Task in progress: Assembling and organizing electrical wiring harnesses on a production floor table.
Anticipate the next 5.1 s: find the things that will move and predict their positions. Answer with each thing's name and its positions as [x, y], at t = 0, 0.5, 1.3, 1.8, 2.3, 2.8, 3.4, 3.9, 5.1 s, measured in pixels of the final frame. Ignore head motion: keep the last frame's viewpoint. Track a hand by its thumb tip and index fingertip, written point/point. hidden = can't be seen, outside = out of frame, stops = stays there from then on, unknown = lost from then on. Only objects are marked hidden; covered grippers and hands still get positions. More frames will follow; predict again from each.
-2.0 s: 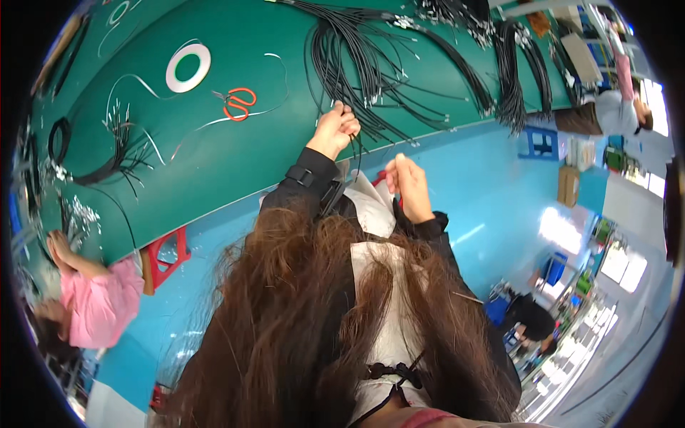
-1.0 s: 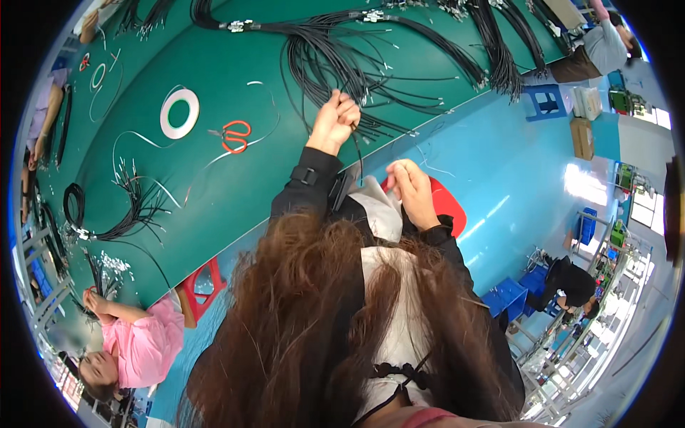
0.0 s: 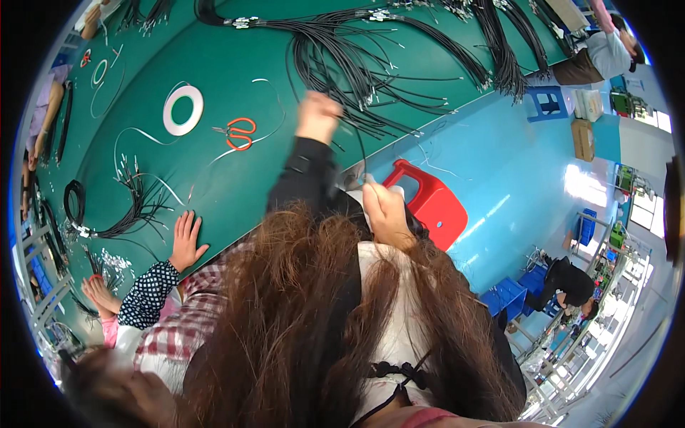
black cable with metal terminal: [359, 137] [362, 139] [357, 132] [377, 131] [388, 116] [393, 112] [378, 110] [390, 111] [382, 109]
left hand: [309, 83]/[318, 94] [339, 98]/[344, 105] [363, 123]/[368, 129] [388, 141]/[393, 139] [205, 244]/[196, 242] [223, 248]/[216, 247] [219, 218]/[214, 219] [365, 150]/[366, 149] [394, 115]/[402, 118]
right hand: [370, 179]/[373, 196] [374, 169]/[370, 181] [396, 157]/[404, 168] [414, 156]/[422, 165] [423, 137]/[428, 147] [437, 128]/[443, 135] [424, 135]/[430, 140] [419, 129]/[426, 140] [419, 138]/[422, 151]

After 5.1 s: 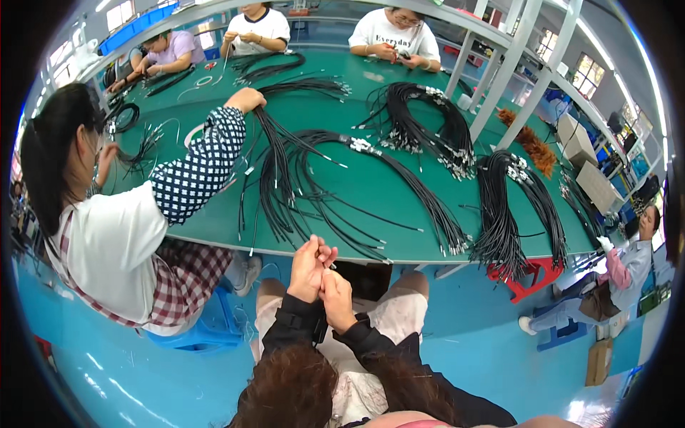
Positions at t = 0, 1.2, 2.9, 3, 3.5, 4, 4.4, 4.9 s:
black cable with metal terminal: [300, 214] [312, 229] [283, 202] [280, 204] [297, 211] [306, 208] [301, 175] [296, 189]
left hand: [314, 233]/[321, 241] [323, 239]/[331, 249] [286, 218]/[294, 216] [291, 215]/[300, 217] [314, 216]/[321, 220] [327, 222]/[334, 227] [296, 182]/[304, 185] [300, 192]/[307, 194]
right hand: [327, 268]/[324, 286] [337, 283]/[335, 298] [298, 236]/[300, 249] [302, 241]/[303, 254] [326, 244]/[323, 256] [342, 252]/[334, 260] [327, 203]/[327, 221] [329, 215]/[321, 225]

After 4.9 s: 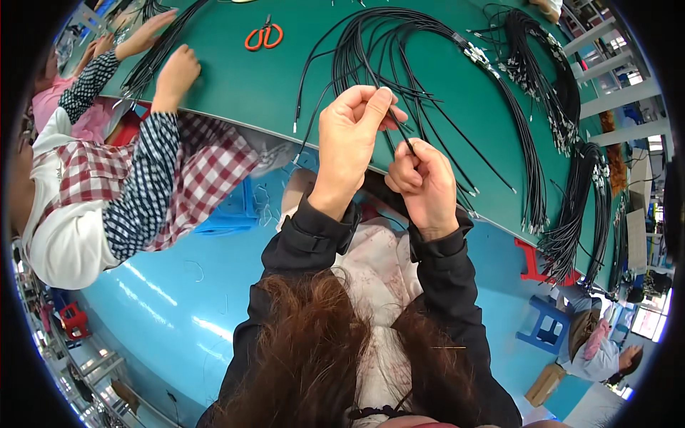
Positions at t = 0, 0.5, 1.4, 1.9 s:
black cable with metal terminal: [377, 83] [387, 73] [382, 117] [402, 127]
left hand: [385, 92]/[395, 99] [397, 91]/[401, 101] [397, 137]/[406, 151] [410, 147]/[418, 160]
right hand: [420, 144]/[403, 156] [412, 145]/[401, 163] [404, 195]/[398, 211] [417, 213]/[408, 230]

